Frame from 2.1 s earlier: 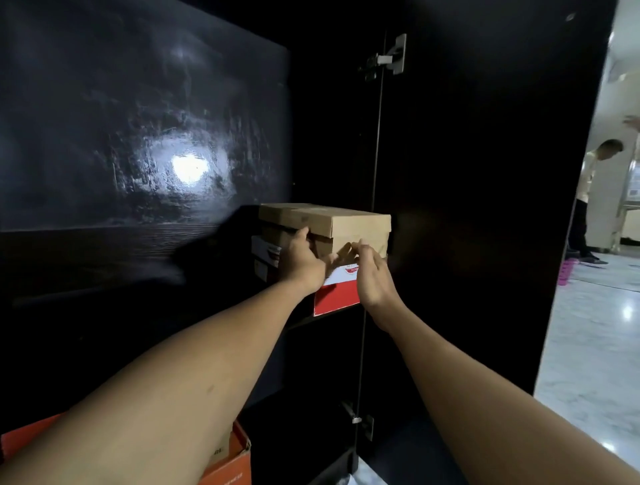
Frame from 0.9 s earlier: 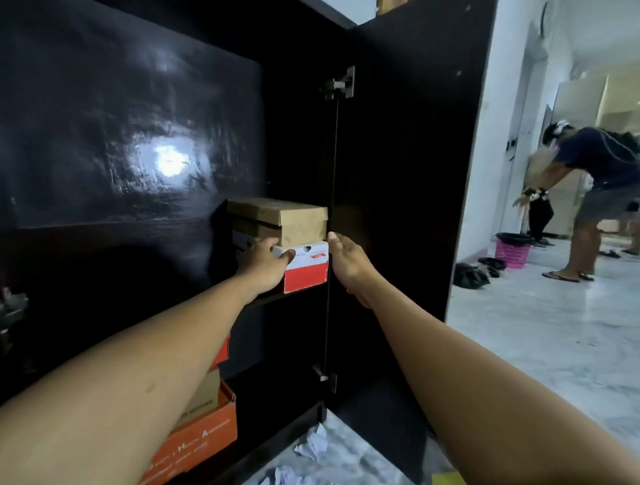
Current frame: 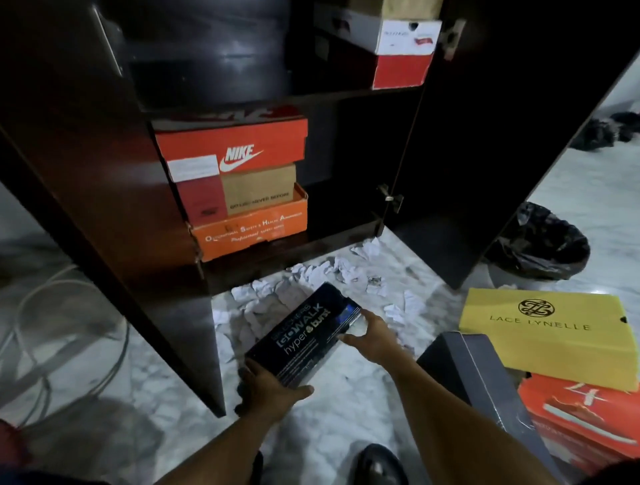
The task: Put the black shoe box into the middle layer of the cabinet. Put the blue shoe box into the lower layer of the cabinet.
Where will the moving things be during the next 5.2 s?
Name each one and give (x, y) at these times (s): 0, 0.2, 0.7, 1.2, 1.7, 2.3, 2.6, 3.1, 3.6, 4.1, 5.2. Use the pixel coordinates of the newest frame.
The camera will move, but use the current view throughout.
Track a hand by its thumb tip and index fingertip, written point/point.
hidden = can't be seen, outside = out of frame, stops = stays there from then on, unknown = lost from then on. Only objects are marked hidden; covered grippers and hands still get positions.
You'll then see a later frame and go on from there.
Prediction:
black and white Skechers GoWalk shoe box: (305, 335) (305, 331) (313, 313) (407, 187) outside outside outside outside outside outside outside
left hand: (316, 386)/(244, 353) (313, 386)/(242, 350) (309, 355)/(249, 324) (372, 212)/(321, 174) outside outside outside outside outside (520, 4)/outside outside
right hand: (344, 339)/(355, 316) (334, 339)/(362, 303) (350, 335)/(359, 311) (454, 207)/(500, 174) outside outside outside outside outside outside/(599, 0) outside

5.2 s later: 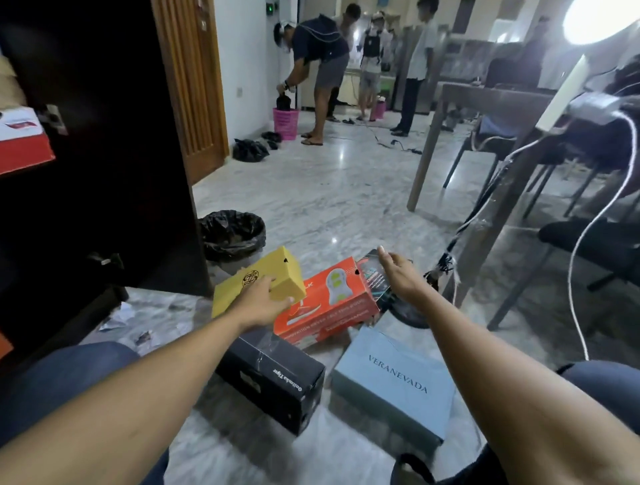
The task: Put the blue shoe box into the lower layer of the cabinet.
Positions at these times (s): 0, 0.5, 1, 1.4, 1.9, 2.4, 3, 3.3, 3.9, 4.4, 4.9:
light blue Veranevada shoe box: (395, 382) (395, 382) (399, 374) (429, 362) (396, 238) (205, 155) outside outside outside outside outside
left hand: (296, 298)/(278, 276) (369, 348)/(355, 327) (366, 388)/(346, 346) (395, 375)/(386, 321) (364, 259)/(340, 205) (171, 194)/(115, 140) outside outside outside outside outside
right hand: (373, 243)/(374, 265) (413, 344)/(437, 351) (403, 398)/(438, 388) (476, 374)/(488, 397) (427, 255)/(445, 249) (253, 192)/(285, 150) outside/(43, 125) outside outside outside outside

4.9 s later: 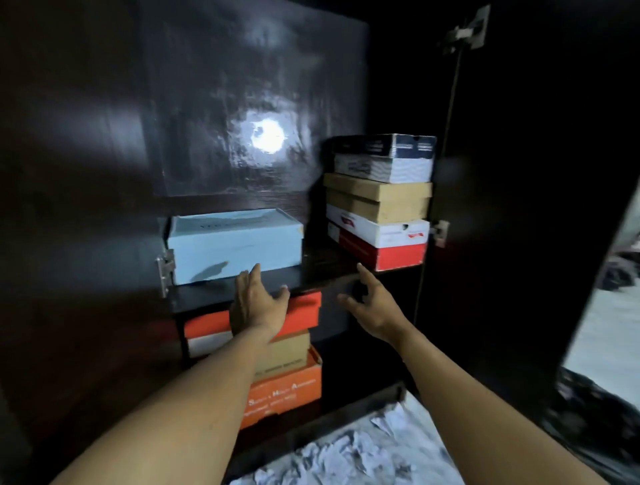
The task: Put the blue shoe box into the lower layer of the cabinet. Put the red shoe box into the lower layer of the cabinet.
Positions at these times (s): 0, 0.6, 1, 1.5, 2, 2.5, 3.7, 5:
red Skechers GoWalk 4 shoe box: outside outside outside outside outside outside (332, 217) (236, 200)
left hand: (282, 283)/(256, 264) (564, 420)/(521, 379) outside outside outside outside (306, 223)/(250, 179) (239, 230)/(206, 207)
right hand: (336, 298)/(358, 266) outside outside outside outside unknown

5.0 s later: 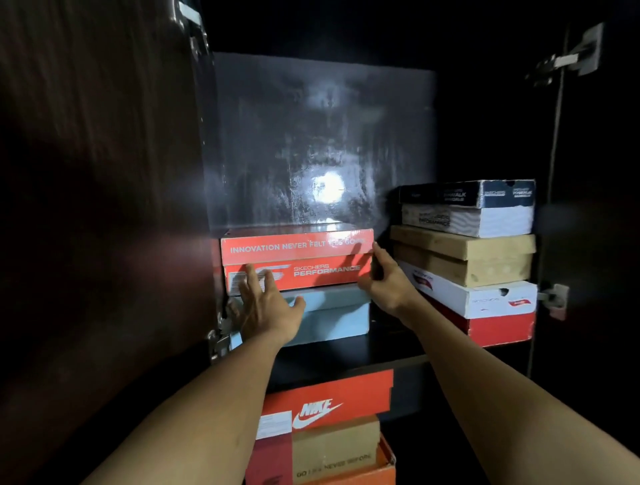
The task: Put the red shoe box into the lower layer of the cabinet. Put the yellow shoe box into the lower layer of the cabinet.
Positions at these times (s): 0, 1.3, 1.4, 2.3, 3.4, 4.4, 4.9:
red Skechers GoWalk 4 shoe box: (298, 259) hidden hidden hidden (313, 259) stops
left hand: (300, 294)/(266, 268) outside outside unknown

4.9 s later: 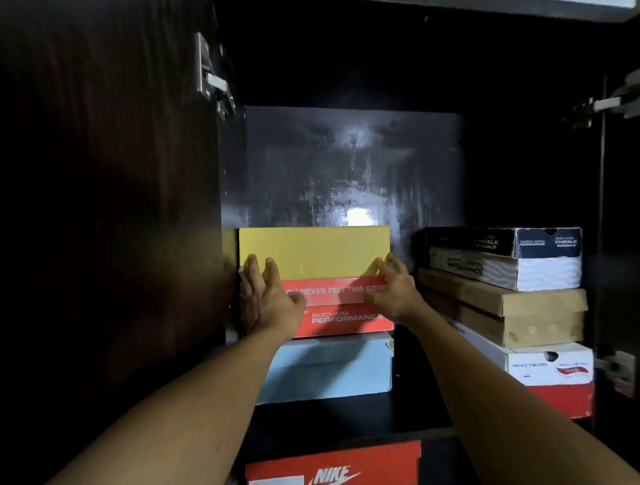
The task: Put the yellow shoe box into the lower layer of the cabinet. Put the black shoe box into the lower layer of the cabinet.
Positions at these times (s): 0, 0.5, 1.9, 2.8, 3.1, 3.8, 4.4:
yellow Lace Lynelle shoe box: (314, 253) (257, 233) stops
left hand: (297, 290)/(267, 256) (358, 292)/(321, 261) unknown
right hand: (359, 295)/(368, 267) (437, 319)/(442, 275) unknown

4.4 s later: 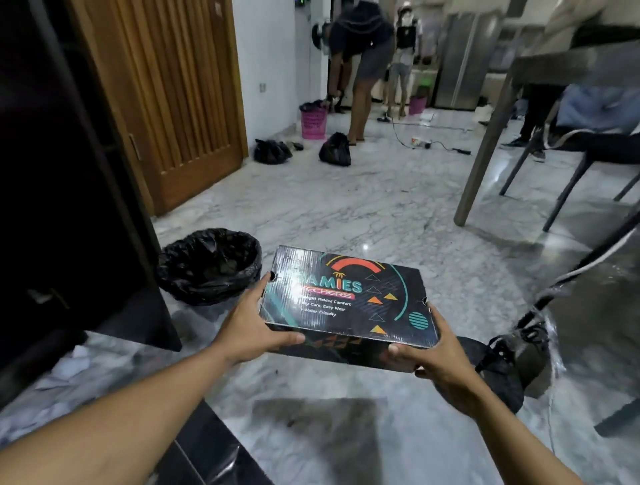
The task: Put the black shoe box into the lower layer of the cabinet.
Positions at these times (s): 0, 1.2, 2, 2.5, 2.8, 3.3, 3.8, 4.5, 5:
black Onitsuka Tiger shoe box: (205, 452) (205, 452) (205, 452) (205, 452) (205, 452) (205, 452) outside outside (265, 470)

